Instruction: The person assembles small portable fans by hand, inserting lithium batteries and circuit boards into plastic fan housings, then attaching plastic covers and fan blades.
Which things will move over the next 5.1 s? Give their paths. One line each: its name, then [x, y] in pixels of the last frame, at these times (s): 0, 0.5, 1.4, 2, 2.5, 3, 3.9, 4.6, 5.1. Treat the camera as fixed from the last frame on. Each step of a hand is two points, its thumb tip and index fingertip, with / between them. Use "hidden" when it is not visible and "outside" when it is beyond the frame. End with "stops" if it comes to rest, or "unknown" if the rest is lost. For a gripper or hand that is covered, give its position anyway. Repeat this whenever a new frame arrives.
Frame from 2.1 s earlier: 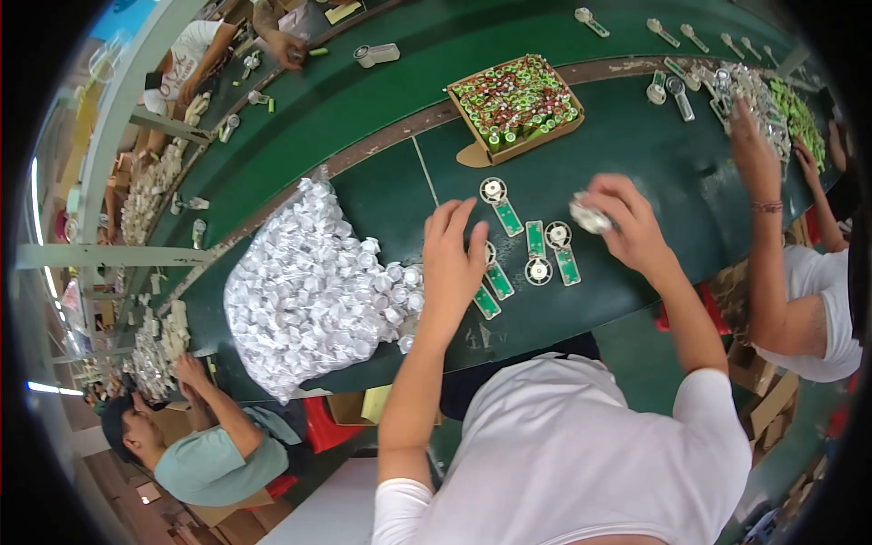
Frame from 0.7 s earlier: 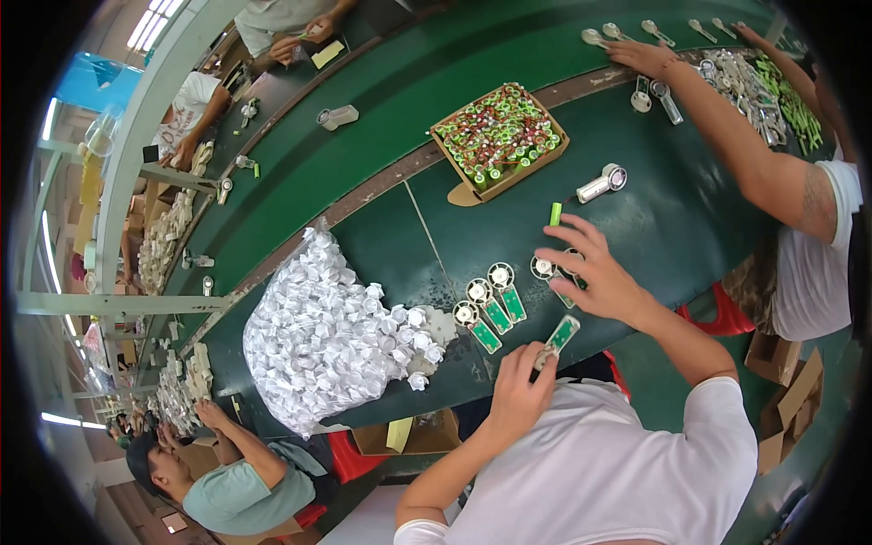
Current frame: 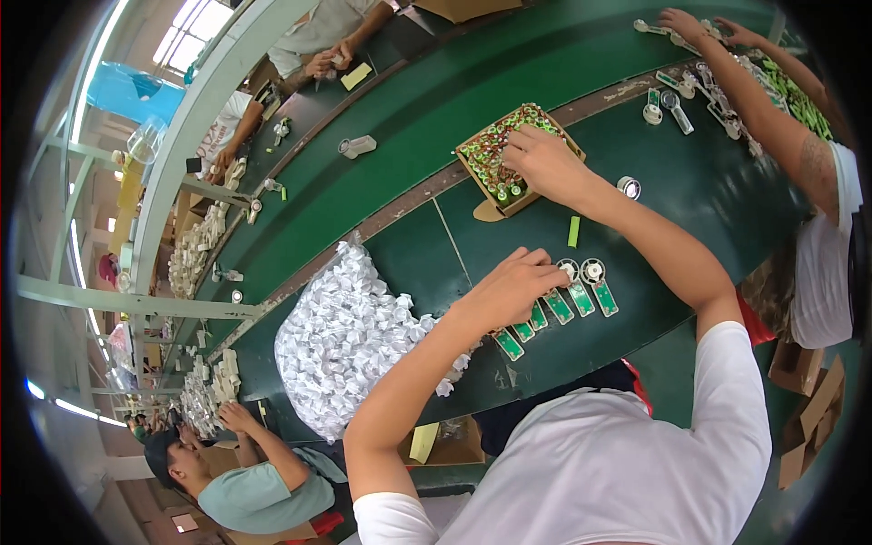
green battery with wire lead: hidden [509, 184] [513, 169] [538, 306] [535, 315] [607, 308] [646, 320] [643, 332] [651, 333]
green battery with wire lead: hidden hidden [507, 171] [530, 330] [526, 346] [535, 339] hidden hidden hidden
green battery with wire lead: hidden hidden [517, 179] [518, 330] [514, 349] [526, 344] hidden hidden hidden
left hand: [532, 297]/[560, 285] [520, 262]/[502, 235] [467, 174]/[459, 139] [523, 286]/[542, 275] [515, 308]/[531, 283] [560, 320]/[565, 318] [605, 354]/[604, 337] [570, 261]/[569, 247] [564, 273]/[562, 259]
right hand: [513, 169]/[515, 163] [494, 158]/[495, 151] [501, 133]/[506, 126] [525, 272]/[519, 275] [531, 294]/[532, 300] [581, 323]/[580, 321] [622, 312]/[625, 311] [620, 315]/[623, 314] [627, 318]/[630, 320]

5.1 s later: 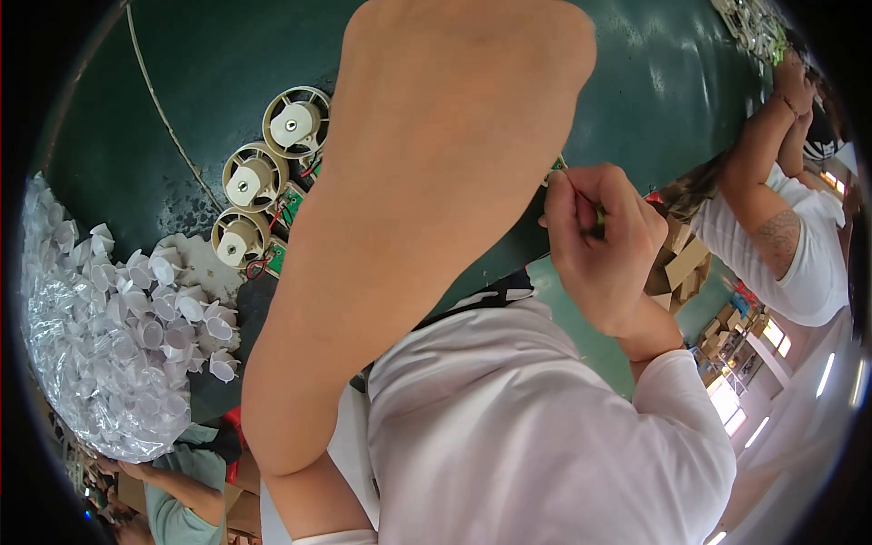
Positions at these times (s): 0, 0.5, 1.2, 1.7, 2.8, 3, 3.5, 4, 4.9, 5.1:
fan housing with green circuit board: [461, 120] [461, 120] [461, 120] [461, 120] [461, 120] [461, 120] [485, 145] hidden hidden [474, 121]
fan housing with green circuit board: [556, 168] [548, 158] [542, 150] [529, 104] stops
green battery with wire lead: [598, 221] [599, 208] [600, 191] [594, 176] stops
green battery with wire lead: hidden hidden hidden [508, 190] [566, 252] [571, 217] [571, 201] hidden hidden hidden
green battery with wire lead: hidden hidden hidden [474, 218] [388, 231] [377, 178] hidden hidden hidden [384, 81]
left hand: [436, 81]/[432, 41] [508, 38]/[499, 10] [538, 71]/[529, 41] [589, 192]/[602, 153] [474, 203]/[463, 209] [437, 119]/[424, 84] [445, 123]/[437, 65] [450, 118]/[438, 78] [462, 102]/[441, 75] [471, 68]/[447, 21]
right hand: [551, 184]/[565, 193] [570, 185]/[567, 186] [558, 167]/[559, 167] [606, 171]/[589, 106] [503, 230]/[515, 227] [517, 194]/[528, 187] [525, 183]/[531, 177] [523, 185]/[533, 181] [513, 169]/[518, 166] [536, 165]/[543, 153]

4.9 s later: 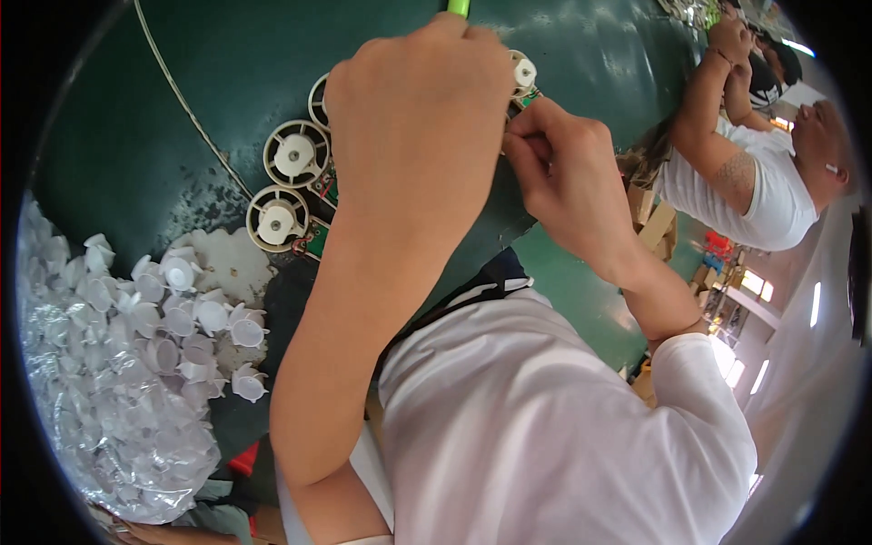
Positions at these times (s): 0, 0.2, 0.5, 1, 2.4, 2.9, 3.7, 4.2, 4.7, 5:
fan housing with green circuit board: [435, 99] [435, 99] [435, 99] [435, 99] [445, 172] [445, 167] [446, 161] [427, 128] stops
green battery with wire lead: hidden [419, 71] [460, 136] [612, 185] hidden hidden hidden [556, 183] stops
green battery with wire lead: hidden hidden hidden hidden hidden hidden hidden hidden outside [316, 105]
green battery with wire lead: hidden hidden hidden hidden hidden hidden hidden hidden outside [267, 113]
left hand: [472, 91]/[458, 68] [494, 59]/[470, 24] [567, 126]/[527, 31] [552, 165]/[587, 106] [428, 135]/[432, 76] [426, 133]/[428, 80] [420, 133]/[411, 98] [437, 125]/[398, 54] [369, 57]/[299, 6] unknown
right hand: [512, 147]/[515, 144] [535, 138]/[538, 128] [578, 103]/[557, 71] [596, 193]/[566, 201] [476, 190]/[479, 191] [489, 194]/[490, 189] [468, 185]/[479, 168] outside unknown

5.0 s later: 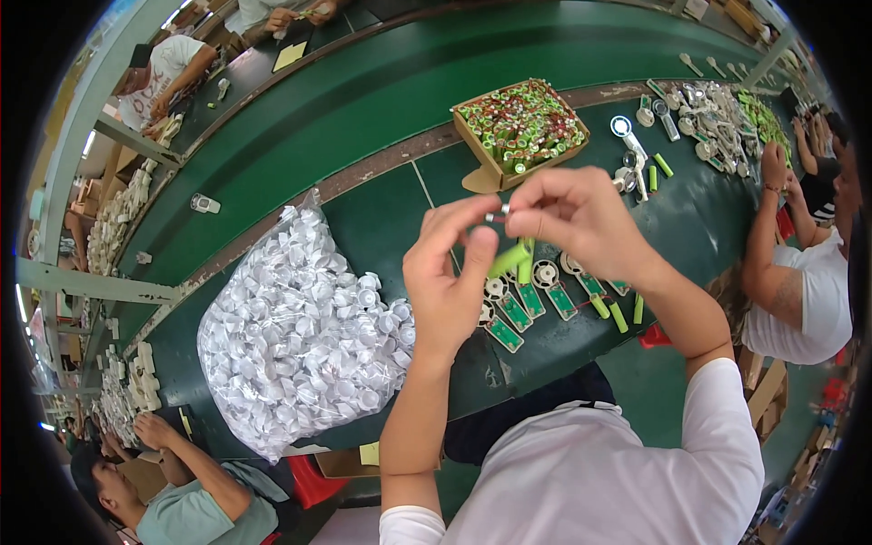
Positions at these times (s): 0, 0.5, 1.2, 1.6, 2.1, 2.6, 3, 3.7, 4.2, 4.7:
fan housing with green circuit board: [508, 304] [508, 304] [508, 304] [508, 304] [508, 304] [508, 304] [508, 304] [508, 304] [526, 309] [522, 309]
green battery with wire lead: [525, 262] hidden hidden [576, 317] [573, 316] [557, 325] stops
green battery with wire lead: [505, 260] hidden hidden [441, 276] [441, 276] [491, 289] [518, 292] [565, 298] [564, 334] [564, 334]
left hand: [488, 226]/[479, 200] [513, 277]/[519, 269] [510, 268]/[503, 260] [510, 261]/[507, 240] [509, 268]/[502, 240] [506, 236]/[479, 187] [480, 247]/[481, 198] [520, 279]/[517, 280] [504, 294]/[490, 274] [505, 292]/[492, 281]
right hand: [512, 222]/[511, 215] [541, 297]/[539, 286] [546, 309]/[549, 306] [550, 312]/[553, 310] [553, 311]/[554, 312] [544, 303]/[545, 276] [502, 277]/[506, 268] [530, 293]/[530, 289] [541, 329]/[539, 330] [541, 329]/[543, 327]

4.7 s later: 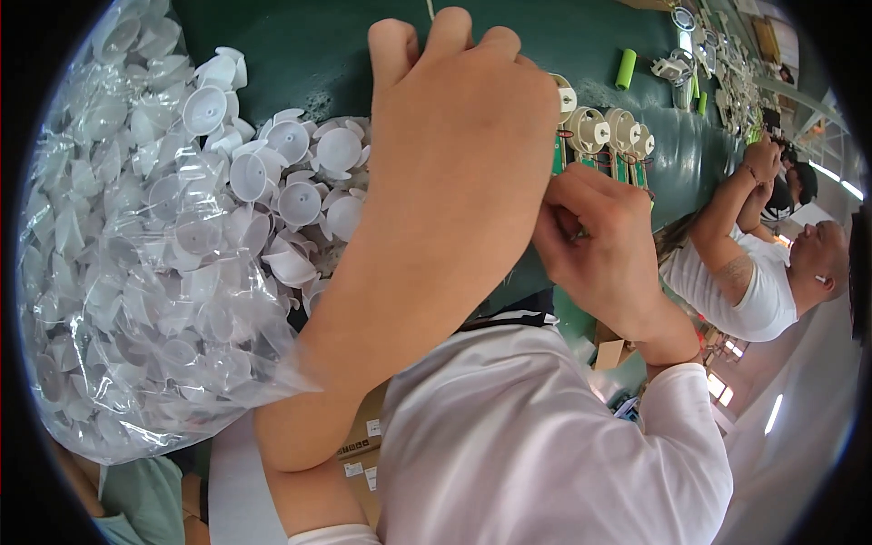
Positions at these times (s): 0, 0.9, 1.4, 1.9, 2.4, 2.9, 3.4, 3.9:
fan housing with green circuit board: [523, 221] [523, 221] [523, 221] [523, 221] [523, 221] [523, 221] [493, 207] [511, 219]
green battery with wire lead: hidden hidden outside outside [717, 249] [691, 254] [565, 260] [570, 255]
left hand: [522, 140]/[519, 114] [493, 152]/[485, 115] [502, 149]/[487, 92] [548, 103]/[530, 43] [671, 126]/[699, 84] [641, 206]/[642, 197] [457, 183]/[497, 130] [468, 177]/[501, 133]
right hand: [548, 216]/[556, 216] [599, 152]/[599, 150] outside outside [751, 163]/[705, 23] [650, 220]/[663, 222] [524, 246]/[530, 247] [529, 237]/[531, 241]

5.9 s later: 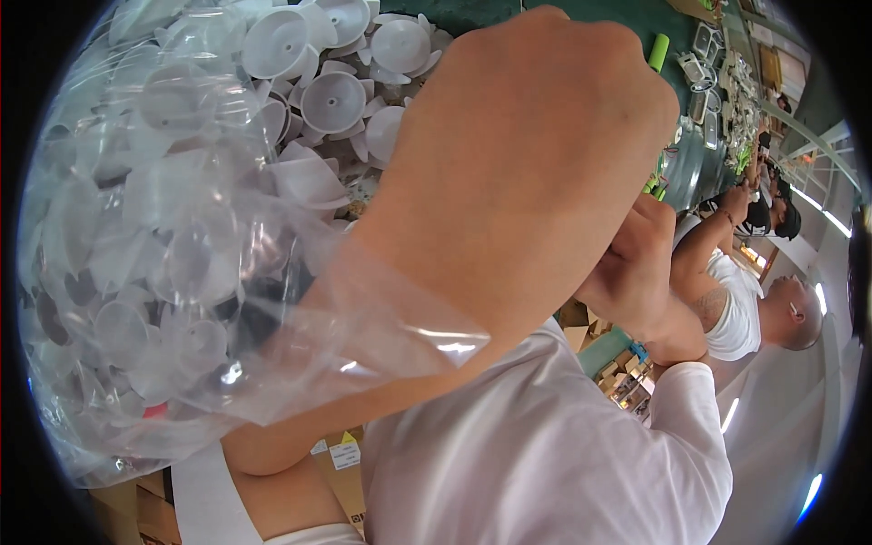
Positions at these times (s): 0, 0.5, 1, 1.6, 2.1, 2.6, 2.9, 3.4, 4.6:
fan housing with green circuit board: hidden hidden hidden [597, 304] [477, 272] [528, 217] [561, 212] [660, 298] hidden
green battery with wire lead: hidden hidden hidden [579, 347] [493, 325] [524, 293] [554, 268] [590, 334] hidden
white plastic fan blade: hidden hidden hidden hidden [377, 61] [611, 177] [640, 207] [661, 249] outside
right hand: [564, 219]/[566, 222] [563, 218]/[572, 223] [569, 209]/[572, 215] [594, 164]/[584, 132] [421, 84]/[390, 45] [611, 193]/[632, 154] [620, 228]/[667, 203] [650, 264]/[694, 206] outside

